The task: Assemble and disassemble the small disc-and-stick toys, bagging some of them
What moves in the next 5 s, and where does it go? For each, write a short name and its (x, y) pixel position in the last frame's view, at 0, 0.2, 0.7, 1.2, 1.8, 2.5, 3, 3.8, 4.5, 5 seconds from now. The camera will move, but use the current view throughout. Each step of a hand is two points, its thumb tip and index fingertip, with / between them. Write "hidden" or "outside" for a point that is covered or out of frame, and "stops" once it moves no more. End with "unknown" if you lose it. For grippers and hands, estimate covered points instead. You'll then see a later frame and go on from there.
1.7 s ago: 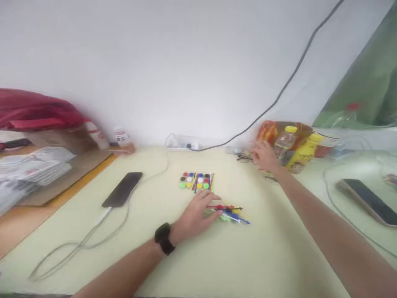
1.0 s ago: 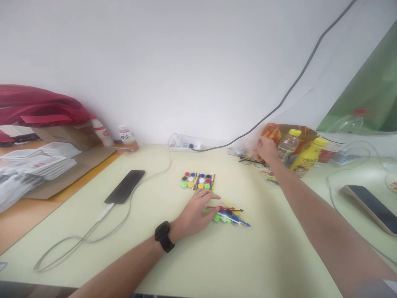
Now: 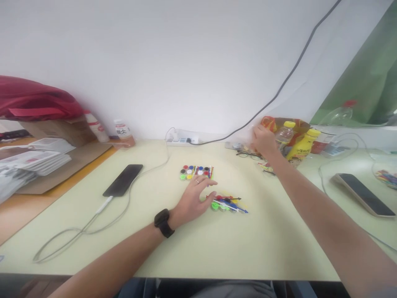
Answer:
clear plastic bag: (254, 137) (262, 135) (221, 169) (221, 168) (227, 176) (218, 181) (213, 185) (216, 211) (222, 168) (221, 174)
left hand: (214, 193)/(218, 186) (215, 193)/(217, 183) (226, 189)/(224, 187) (217, 190)/(216, 184) (221, 195)/(220, 193) (215, 189)/(212, 192) (208, 177)/(209, 184) (224, 202)/(216, 206) (226, 155)/(246, 163) (234, 173)/(243, 175)
right hand: (256, 133)/(252, 133) (271, 134)/(266, 133) (244, 175)/(248, 179) (237, 187)/(241, 187) (232, 198)/(228, 184) (234, 192)/(232, 187) (237, 194)/(233, 185) (223, 188)/(215, 178) (240, 155)/(237, 153) (238, 190)/(224, 181)

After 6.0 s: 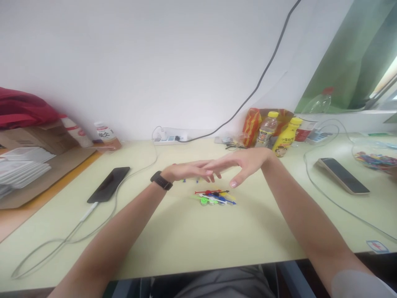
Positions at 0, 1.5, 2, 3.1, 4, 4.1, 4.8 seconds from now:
clear plastic bag: (200, 174) (189, 169) (193, 169) (196, 167) (189, 167) stops
yellow disc-and-stick toy: (223, 195) (234, 157) (230, 139) (221, 154) (199, 171) (200, 169) (199, 174)
red disc-and-stick toy: (208, 192) (208, 192) (208, 192) (208, 192) (207, 192) (206, 192) (235, 145)
left hand: (214, 177)/(225, 172) (189, 150)/(210, 162) (195, 152)/(216, 159) (200, 154)/(216, 149) (195, 154)/(209, 150) stops
right hand: (232, 191)/(206, 178) (233, 151)/(228, 150) (234, 131)/(236, 129) (227, 144)/(228, 143) (201, 196)/(204, 194) (203, 194)/(208, 196) (237, 142)/(238, 144)

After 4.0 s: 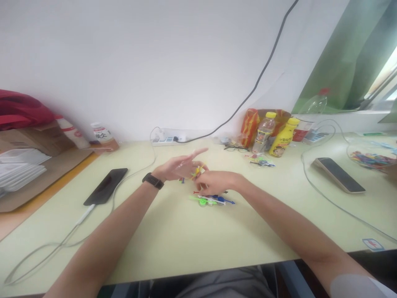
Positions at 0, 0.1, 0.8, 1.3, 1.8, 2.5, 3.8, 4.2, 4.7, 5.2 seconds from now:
clear plastic bag: (188, 168) (188, 167) (188, 168) (190, 170) (191, 169) (194, 169) (196, 165) (196, 165) (195, 167) (200, 169)
yellow disc-and-stick toy: (197, 172) (198, 170) (198, 175) (199, 176) (199, 174) (202, 175) (204, 172) (201, 170) (202, 174) (205, 177)
red disc-and-stick toy: (205, 193) (205, 193) (233, 146) (227, 141) (222, 151) (219, 148) (204, 169) (203, 170) (203, 171) (208, 176)
black disc-and-stick toy: (215, 195) (215, 195) (215, 195) (215, 195) (215, 195) (215, 195) (214, 195) (216, 183) (229, 141) (215, 152)
left hand: (194, 155)/(207, 150) (192, 153)/(207, 149) (192, 153)/(209, 151) (194, 159)/(213, 153) (195, 159)/(212, 153) (198, 160)/(214, 153) (198, 153)/(211, 151) (194, 150)/(210, 151) (197, 154)/(213, 155) (200, 163)/(217, 159)
right hand: (200, 197)/(203, 195) (201, 195)/(207, 197) (236, 143)/(236, 144) (234, 141)/(232, 141) (228, 147)/(225, 149) (224, 143)/(223, 141) (223, 193)/(217, 191) (222, 183)/(220, 184) (235, 141)/(233, 145) (223, 146)/(220, 144)

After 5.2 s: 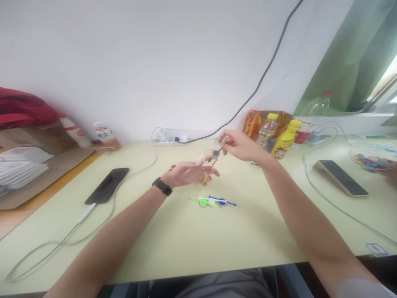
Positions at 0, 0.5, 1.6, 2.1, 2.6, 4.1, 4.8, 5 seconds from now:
clear plastic bag: (201, 170) (202, 170) (211, 164) (191, 167) (199, 180) (208, 179) stops
yellow disc-and-stick toy: (206, 177) (206, 176) (222, 173) (196, 174) (205, 191) (211, 185) (212, 185) (214, 187)
red disc-and-stick toy: (208, 176) (209, 176) (222, 165) (188, 171) (198, 186) hidden hidden hidden
black disc-and-stick toy: (216, 153) (223, 146) (203, 165) hidden hidden hidden hidden hidden
blue disc-and-stick toy: (223, 202) (223, 202) (223, 202) (223, 202) (223, 202) (223, 202) (230, 172) (219, 154)
white disc-and-stick toy: (212, 200) (212, 200) (212, 200) (212, 200) (230, 184) (227, 183) hidden hidden
left hand: (201, 164)/(218, 160) (202, 171)/(219, 157) (217, 175)/(224, 168) (201, 178)/(200, 171) (207, 196)/(207, 184) (220, 192)/(216, 179) (220, 190)/(218, 180) (221, 194)/(218, 179)
right hand: (225, 147)/(221, 144) (229, 141)/(227, 138) (220, 149)/(216, 152) (222, 189)/(222, 188) (235, 182)/(234, 186) (238, 190)/(237, 189) (236, 172)/(234, 172) (227, 153)/(225, 151)

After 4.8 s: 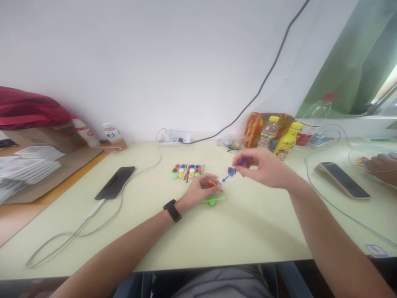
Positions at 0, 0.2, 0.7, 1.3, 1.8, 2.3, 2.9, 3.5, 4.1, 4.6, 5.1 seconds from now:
clear plastic bag: (212, 179) (213, 179) (214, 182) (213, 181) (214, 183) (211, 183) (207, 173) (211, 176) (216, 183) (220, 186) (220, 188)
yellow disc-and-stick toy: (214, 184) (216, 186) (218, 188) hidden hidden hidden hidden (212, 184) (221, 190) stops
blue disc-and-stick toy: (231, 171) (222, 154) (217, 169) (213, 180) hidden hidden hidden (216, 182) (218, 183) (222, 186) hidden
green disc-and-stick toy: (212, 201) (212, 201) (212, 201) (212, 201) (212, 201) (212, 201) (212, 201) (217, 207) (212, 166) (217, 177) hidden
left hand: (222, 189)/(220, 180) (223, 193)/(220, 179) (223, 194)/(220, 180) (223, 194)/(221, 184) (223, 196)/(221, 188) (224, 196)/(222, 188) (222, 190)/(221, 185) (222, 189)/(220, 179) (224, 193)/(222, 183) (225, 194)/(222, 188) (221, 186)/(222, 180)
right hand: (238, 171)/(235, 171) (229, 153)/(228, 151) (218, 170)/(216, 164) (219, 180)/(215, 173) (215, 181)/(214, 178) (220, 200)/(216, 194) (212, 192)/(214, 195) (226, 205)/(226, 213) (218, 168)/(222, 176) (229, 176)/(222, 175) unknown

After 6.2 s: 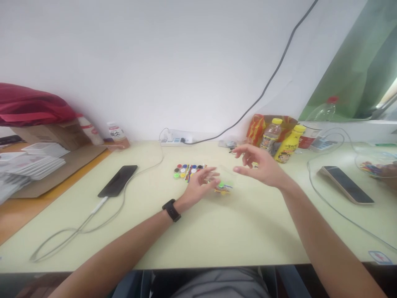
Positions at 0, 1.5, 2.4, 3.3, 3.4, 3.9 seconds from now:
clear plastic bag: (221, 184) (219, 199) (220, 198) (219, 198) stops
yellow disc-and-stick toy: (223, 192) (224, 210) stops
green disc-and-stick toy: (221, 185) (222, 192) (221, 192) stops
left hand: (220, 180)/(218, 169) (214, 185)/(215, 178) (217, 185)/(216, 181) (211, 174)/(214, 176) (215, 179)/(216, 180) (216, 180)/(216, 181)
right hand: (233, 173)/(231, 157) (223, 179)/(222, 179) (223, 177)/(222, 178) (230, 179)/(225, 182) (231, 179)/(227, 182) (222, 181)/(220, 183)

